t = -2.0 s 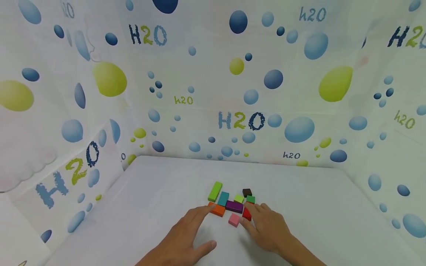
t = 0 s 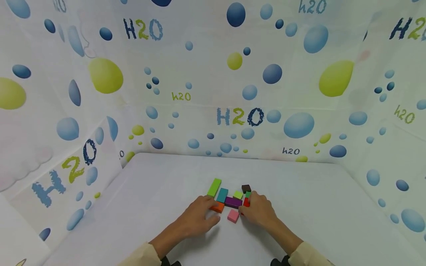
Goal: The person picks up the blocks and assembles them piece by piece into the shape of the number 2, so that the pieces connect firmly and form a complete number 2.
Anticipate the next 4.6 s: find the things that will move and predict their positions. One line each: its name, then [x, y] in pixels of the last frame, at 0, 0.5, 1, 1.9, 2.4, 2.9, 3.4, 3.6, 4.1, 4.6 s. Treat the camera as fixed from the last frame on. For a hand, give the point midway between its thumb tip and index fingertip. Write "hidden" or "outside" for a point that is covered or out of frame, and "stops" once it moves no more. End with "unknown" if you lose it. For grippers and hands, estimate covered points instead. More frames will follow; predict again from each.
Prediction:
red rectangular block: [246, 204] [247, 204] [247, 205] [250, 207] [249, 211] [245, 217] [244, 222] [243, 224] [239, 233] [238, 240]
right hand: [239, 206] [239, 207] [241, 207] [245, 210] [245, 215] [240, 221] [239, 226] [237, 227] [233, 239] [232, 244]

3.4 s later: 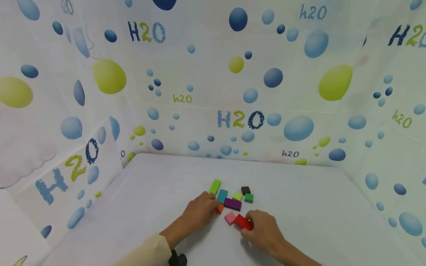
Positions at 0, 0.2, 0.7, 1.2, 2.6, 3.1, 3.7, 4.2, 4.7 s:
red rectangular block: [244, 222] [243, 224] [239, 234] [238, 241] [243, 261] stops
right hand: [238, 227] [237, 228] [233, 239] [232, 245] [234, 265] [234, 265] [234, 260] [231, 242] [231, 225]

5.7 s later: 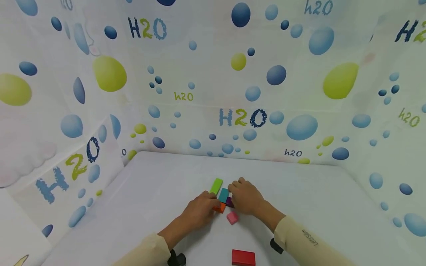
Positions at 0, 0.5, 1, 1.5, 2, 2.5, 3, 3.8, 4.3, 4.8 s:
long lime green block: [216, 187] [216, 187] [216, 187] [214, 188] [214, 187] [215, 182] [219, 178] [218, 188] [220, 198] [222, 216]
right hand: [225, 194] [220, 188] [215, 185] [213, 188] [215, 187] [219, 184] [219, 181] [219, 191] [221, 203] [222, 221]

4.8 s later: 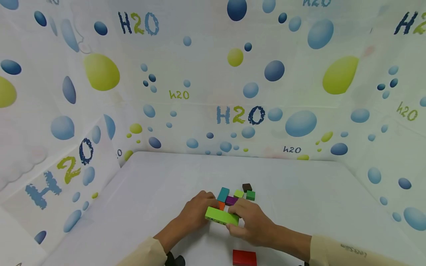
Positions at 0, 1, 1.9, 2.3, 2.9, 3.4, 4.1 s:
long lime green block: [222, 216] [218, 250] [218, 257] [219, 257] [225, 258] stops
right hand: [222, 221] [217, 252] [217, 256] [219, 258] [225, 258] [225, 257] [221, 222]

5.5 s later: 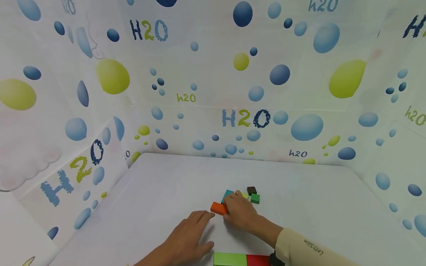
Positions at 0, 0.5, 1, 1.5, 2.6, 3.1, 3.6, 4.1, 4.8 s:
orange rectangular block: [219, 209] [220, 210] [224, 218] [223, 228] [227, 240] [227, 240] [231, 238] stops
left hand: [209, 227] [206, 226] [206, 230] [209, 235] [212, 242] [215, 247] [221, 257] [223, 261] [223, 262]
right hand: [220, 211] [220, 212] [223, 218] [223, 226] [225, 237] [223, 236] [227, 232] [234, 212] [237, 206]

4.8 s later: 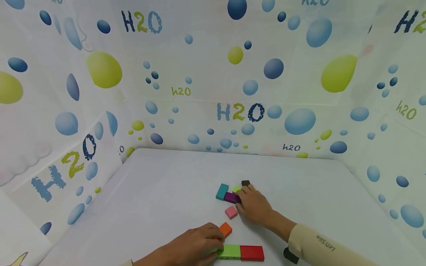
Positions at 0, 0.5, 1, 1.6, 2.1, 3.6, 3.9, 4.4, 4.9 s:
purple rectangular block: [232, 198] [233, 198] [236, 196] [238, 206] [238, 217] [234, 220] stops
right hand: [231, 200] [233, 200] [236, 198] [238, 206] [236, 214] [232, 217] [233, 216] [236, 211] [225, 207]

